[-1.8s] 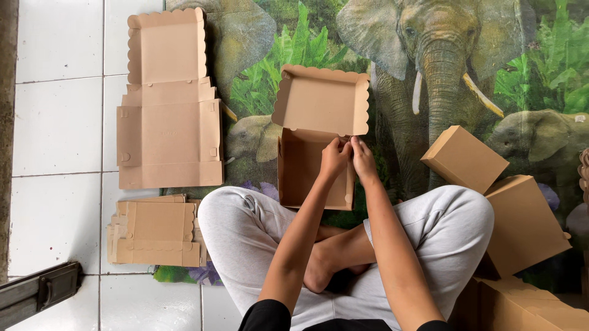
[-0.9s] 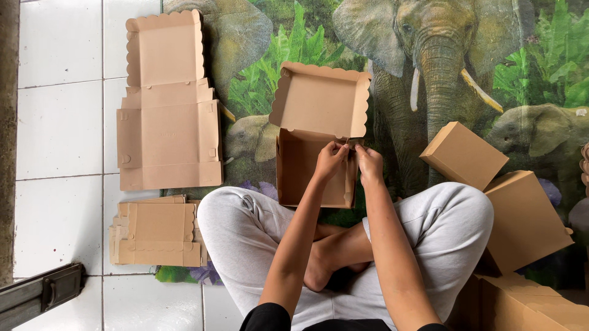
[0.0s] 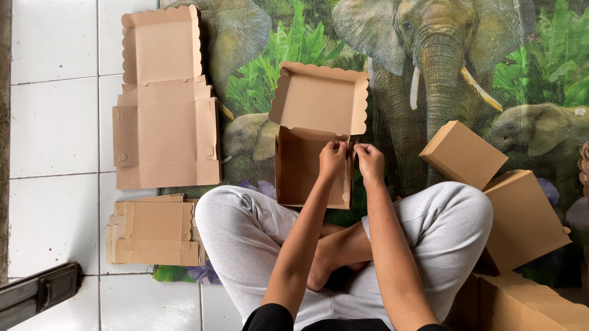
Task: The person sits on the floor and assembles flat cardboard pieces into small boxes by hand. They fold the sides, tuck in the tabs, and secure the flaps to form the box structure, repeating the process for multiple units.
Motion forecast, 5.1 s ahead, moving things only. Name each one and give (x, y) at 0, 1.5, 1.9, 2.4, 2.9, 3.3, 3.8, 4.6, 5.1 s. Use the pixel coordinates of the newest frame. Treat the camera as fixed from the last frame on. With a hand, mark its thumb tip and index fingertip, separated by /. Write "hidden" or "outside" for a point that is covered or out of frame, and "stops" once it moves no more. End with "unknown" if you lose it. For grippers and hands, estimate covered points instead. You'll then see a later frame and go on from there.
large cardboard box with scalloped lid: (317, 135) (324, 134) (325, 136) (326, 134) (326, 134) (325, 132) (328, 136) (330, 142) (336, 197)
left hand: (346, 144)/(344, 145) (283, 141)/(283, 143) (285, 142)/(285, 144) (288, 139)/(288, 143) (285, 139)/(285, 143) (291, 140)/(281, 135) (290, 145)/(290, 144) (293, 146)/(290, 147) (288, 209)/(289, 185)
right hand: (357, 146)/(355, 148) (293, 143)/(293, 143) (293, 144)/(294, 142) (292, 139)/(292, 140) (290, 139)/(291, 138) (294, 143)/(293, 143) (329, 151)/(329, 151) (366, 148)/(369, 155) (394, 182)/(391, 196)

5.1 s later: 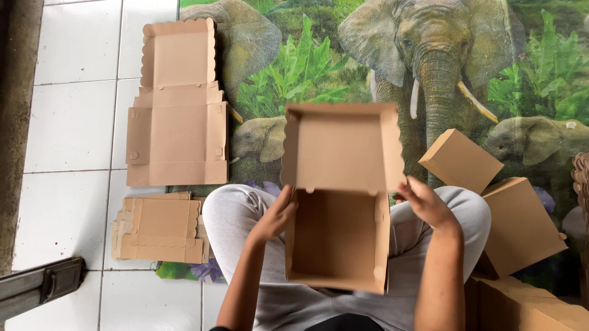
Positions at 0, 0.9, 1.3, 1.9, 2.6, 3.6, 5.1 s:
large cardboard box with scalloped lid: (340, 195) (336, 211) stops
left hand: (293, 206)/(294, 184) (289, 139)/(299, 124) (409, 158)/(388, 142) (392, 153)/(389, 152) (397, 161)/(395, 160) stops
right hand: (395, 179)/(392, 194) (399, 153)/(397, 139) (401, 161)/(398, 147) (409, 154)/(405, 151) (409, 157)/(405, 158) (408, 160)/(404, 159) (404, 162)/(404, 162)

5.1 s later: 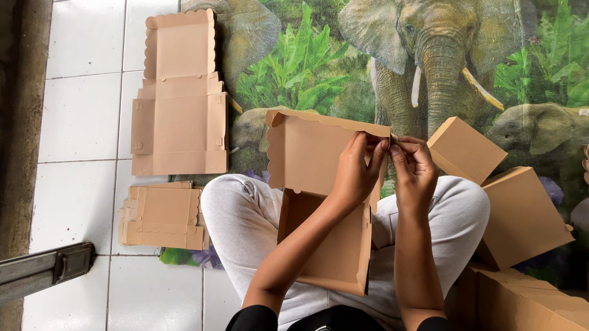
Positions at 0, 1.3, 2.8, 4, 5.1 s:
large cardboard box with scalloped lid: (326, 199) (325, 202) (321, 203) (313, 198) (309, 194)
left hand: (387, 142)/(382, 142) (261, 142)/(257, 121) (275, 159)/(278, 160) (281, 173)/(270, 137) (259, 168)/(259, 132)
right hand: (394, 146)/(394, 147) (376, 127)/(408, 96) (291, 160)/(296, 163) (295, 176)/(289, 174) (381, 165)/(408, 129)

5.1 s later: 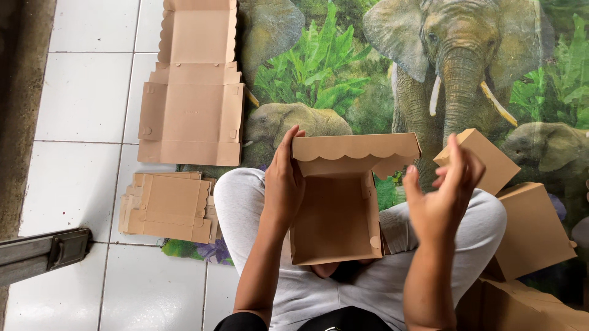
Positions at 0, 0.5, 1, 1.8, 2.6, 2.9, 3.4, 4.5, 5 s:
large cardboard box with scalloped lid: (341, 195) (355, 138) (349, 140) (350, 144) (340, 143) (339, 146) (339, 147) (367, 151) outside
left hand: (289, 165)/(295, 128) (308, 111)/(318, 91) (320, 159)/(306, 149) (323, 162)/(308, 158) (329, 139)/(319, 121) (325, 118)/(325, 107) (311, 118)/(303, 103) (321, 157)/(320, 145) outside
right hand: (417, 171)/(454, 137) (417, 121)/(418, 98) (392, 163)/(394, 153) (384, 161)/(388, 162) (355, 146)/(366, 130) (342, 126)/(345, 109) (367, 145)/(379, 127) (405, 184)/(405, 169) outside

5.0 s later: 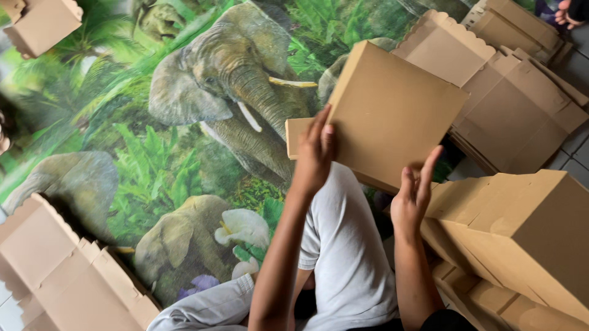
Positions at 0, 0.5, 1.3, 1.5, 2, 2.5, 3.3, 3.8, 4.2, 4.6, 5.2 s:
large cardboard box with scalloped lid: (391, 115) (393, 138) (385, 145) stops
small flat cardboard box blank: outside outside outside outside outside outside (130, 285) (166, 208) (165, 203) (163, 200) (169, 201)
left hand: (329, 126)/(330, 103) (352, 148)/(345, 151) (340, 212)/(324, 189) (285, 288)/(273, 263) outside outside outside (234, 246)/(208, 239) (220, 228)/(200, 217) (221, 242)/(198, 237) (200, 241)/(162, 252)
right hand: (407, 170)/(436, 149) (391, 166)/(418, 154) (398, 181)/(425, 172) (330, 196)/(337, 178) outside outside (157, 237)/(158, 209) (227, 196)/(227, 176) (218, 204)/(215, 187) (222, 195)/(229, 179) (228, 201)/(228, 174)

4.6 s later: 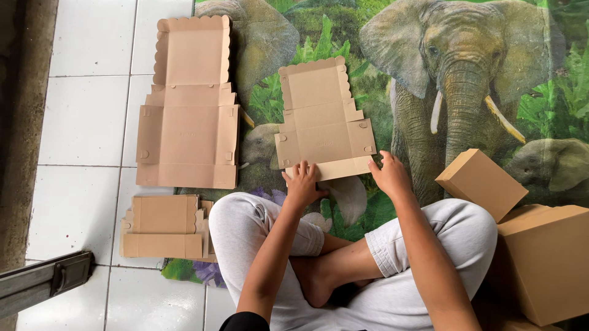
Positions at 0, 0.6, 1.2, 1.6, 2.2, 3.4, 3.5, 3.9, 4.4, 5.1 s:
left hand: (326, 190)/(313, 169) (312, 174)/(282, 155) (297, 165)/(274, 147) (308, 167)/(309, 147) (314, 173)/(314, 155) (324, 166)/(313, 149) (324, 163)/(312, 146) (322, 158)/(311, 139) (323, 155)/(310, 136) (300, 130)/(272, 130)
right hand: (371, 161)/(382, 153) (359, 166)/(379, 146) (356, 163)/(369, 147) (342, 175)/(342, 153) (336, 184)/(338, 158) (326, 175)/(337, 156) (326, 172)/(336, 153) (324, 166)/(334, 145) (325, 152)/(334, 134) (332, 135)/(352, 120)

